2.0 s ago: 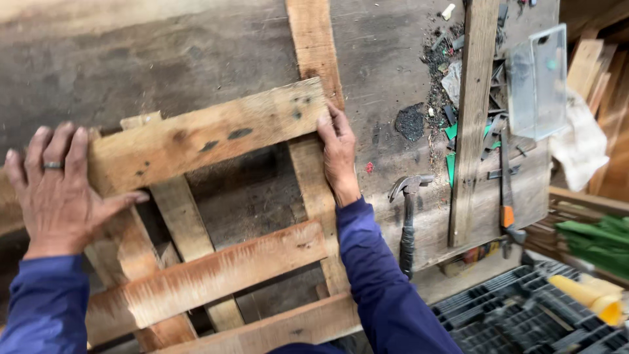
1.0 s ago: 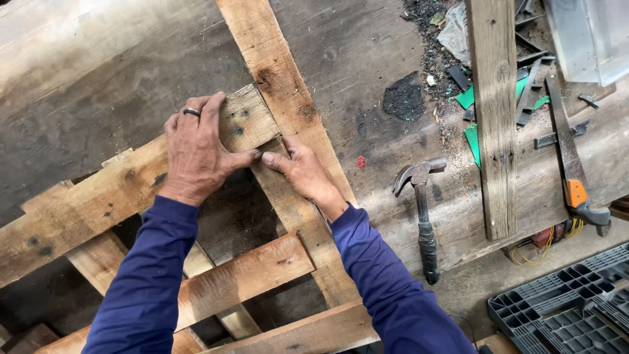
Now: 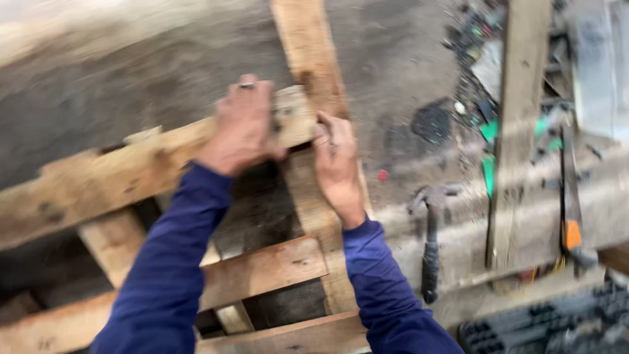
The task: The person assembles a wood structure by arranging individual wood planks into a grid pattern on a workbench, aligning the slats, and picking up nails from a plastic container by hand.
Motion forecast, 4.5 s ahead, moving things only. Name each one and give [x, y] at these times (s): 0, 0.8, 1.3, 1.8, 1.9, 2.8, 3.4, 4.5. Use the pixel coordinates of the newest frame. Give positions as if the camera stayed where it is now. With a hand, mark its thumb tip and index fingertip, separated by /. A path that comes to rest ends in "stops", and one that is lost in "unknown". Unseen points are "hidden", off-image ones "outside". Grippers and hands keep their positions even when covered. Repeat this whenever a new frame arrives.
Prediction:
tan plank with dark nail stains: [118, 177] [112, 193] [94, 178] [106, 137] [106, 138] [75, 202] [81, 188] [126, 177]
left hand: [282, 151]/[271, 92] [2, 236]/outside [23, 242]/outside [303, 139]/[285, 66] [301, 136]/[284, 67] [167, 179]/[158, 145] [158, 169]/[139, 134] [147, 149]/[129, 166]
right hand: [317, 136]/[324, 124] [324, 154]/[332, 148] [302, 153]/[309, 147] [317, 162]/[315, 164] [316, 162]/[314, 162] [300, 167]/[303, 132] [288, 148]/[294, 152] [294, 146]/[304, 123]

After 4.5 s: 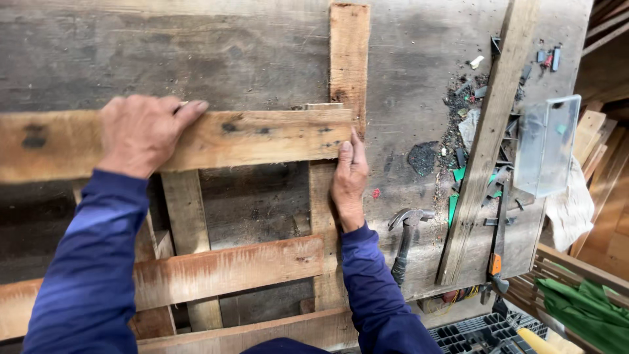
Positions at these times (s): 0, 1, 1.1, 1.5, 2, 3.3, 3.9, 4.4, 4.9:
tan plank with dark nail stains: [172, 140] [158, 137] [147, 143] [111, 135] [147, 114] [154, 86] [151, 83] [151, 66] [116, 44]
wide orange-stained cross plank: [145, 246] [145, 246] [145, 246] [145, 246] [145, 246] [131, 247] [111, 267] [97, 276] [181, 309]
left hand: [197, 117]/[167, 130] [326, 157]/[325, 98] [325, 158]/[322, 99] [325, 157]/[327, 95] outside [90, 168]/[101, 160] [80, 182]/[33, 183] [59, 186]/[3, 191] [163, 239]/[146, 223]
right hand: [344, 143]/[351, 126] [352, 138]/[350, 131] [351, 137]/[349, 131] [352, 131]/[352, 131] [351, 119]/[354, 123] [338, 110]/[342, 112] [332, 92]/[335, 90] [308, 68]/[314, 60] [293, 67]/[298, 50]

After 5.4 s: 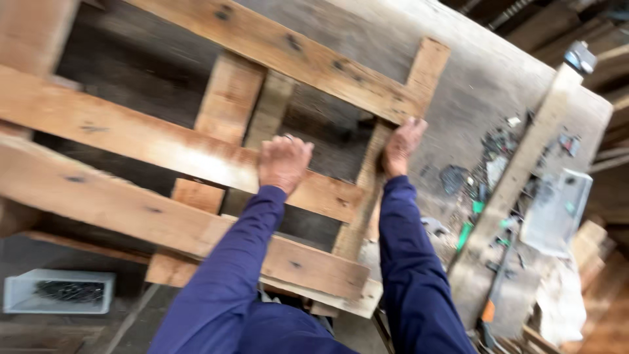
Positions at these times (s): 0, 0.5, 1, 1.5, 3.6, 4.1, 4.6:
reddish-brown plank: [167, 146] [207, 142] [201, 142] [207, 152] [238, 101] [226, 97] [220, 95]
left hand: [310, 147]/[295, 151] [295, 122]/[281, 126] [315, 137]/[304, 139] [122, 96]/[111, 90] [41, 23]/[34, 22] [24, 26]/[15, 26] [21, 22]/[13, 26]
right hand: [410, 122]/[412, 116] [391, 151]/[384, 150] [356, 194]/[373, 187] [369, 199]/[375, 192] [420, 186]/[419, 181] [411, 179]/[407, 177] [411, 176]/[408, 175]

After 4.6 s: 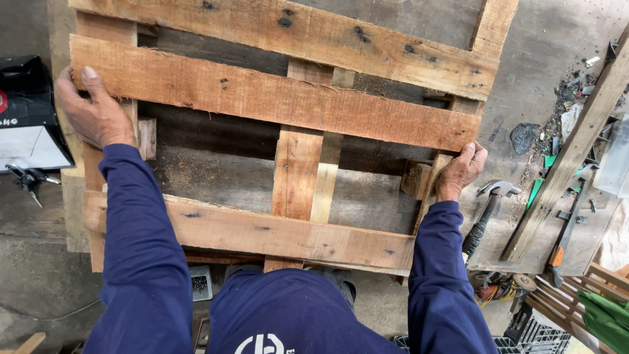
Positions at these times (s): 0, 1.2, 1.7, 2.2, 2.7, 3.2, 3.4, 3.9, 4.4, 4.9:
reddish-brown plank: [280, 100] [371, 95] [305, 75] stops
smooth pinkish-tan plank: [255, 234] [285, 240] [277, 263] [270, 275] [277, 275] [277, 275] [277, 275] [277, 275] [298, 267] [276, 240]
left hand: [85, 65]/[74, 68] [322, 225]/[300, 202] [292, 227]/[277, 218] [275, 256]/[265, 250] [287, 303]/[282, 288] [285, 304]/[280, 288] [297, 307]/[292, 291] [338, 313]/[332, 298] [331, 292]/[321, 279] [212, 235]/[195, 228]
right hand: [472, 145]/[468, 143] [467, 191]/[479, 174] [361, 278]/[370, 261] [359, 278]/[365, 265] [338, 301]/[337, 294] [350, 304]/[350, 296] [353, 305]/[353, 295] [390, 311]/[389, 303] [365, 266]/[367, 246] [345, 265]/[358, 230]

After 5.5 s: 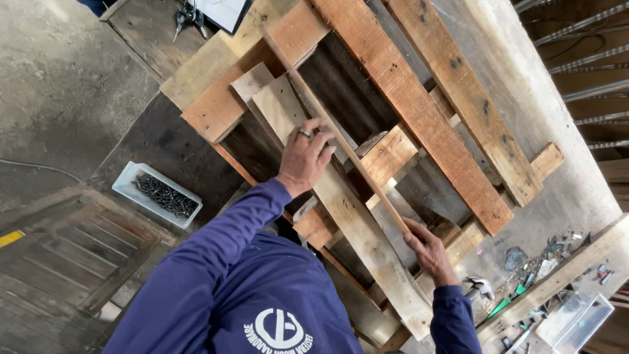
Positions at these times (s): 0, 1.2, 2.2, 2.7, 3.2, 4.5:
smooth pinkish-tan plank: [344, 148] [384, 131] [387, 138] [390, 140] [373, 133] [419, 154]
pale yellow plank with rough bark edge: [342, 205] [348, 193] [348, 193] [348, 193] [348, 193] [343, 187]
left hand: [332, 148]/[327, 133] [280, 48]/[268, 33] [277, 35]/[270, 31] unknown
right hand: [408, 235]/[407, 222] [418, 210]/[444, 182] [466, 234]/[485, 234] [490, 249]/[491, 244] [478, 245]/[476, 242] [376, 257]/[383, 227]

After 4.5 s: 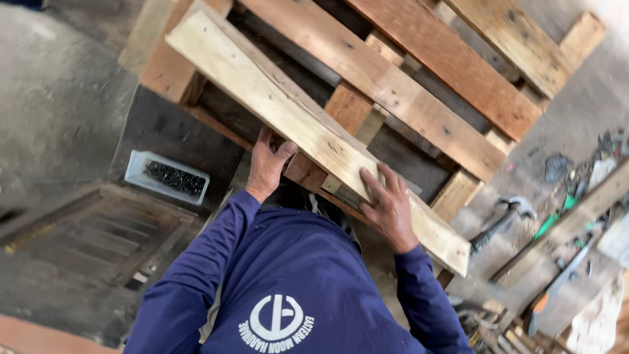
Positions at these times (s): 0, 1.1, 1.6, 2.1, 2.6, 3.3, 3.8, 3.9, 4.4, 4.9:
pale yellow plank with rough bark edge: [314, 138] [538, 89] [322, 173] [299, 152] [304, 149] [323, 173] [331, 181] [329, 184] [321, 173] [311, 164]
greyish-white plank: [295, 93] [295, 93] [295, 93] [295, 93] [324, 104] [346, 126] stops
left hand: [293, 145]/[283, 140] [501, 212]/[458, 108] [351, 194]/[375, 169] [329, 186]/[359, 165] [324, 183]/[360, 163] [336, 206]/[364, 167] [205, 85]/[182, 70] [197, 85]/[177, 73] [199, 77]/[188, 71] [199, 65]/[191, 57]
right hand: [362, 204]/[363, 171] [457, 198]/[475, 173] [371, 241]/[366, 234] [413, 241]/[442, 242] [401, 163]/[403, 150] [385, 192]/[388, 179] [370, 193]/[373, 188] [367, 193]/[372, 189] [372, 183]/[375, 183] [371, 183]/[374, 182]

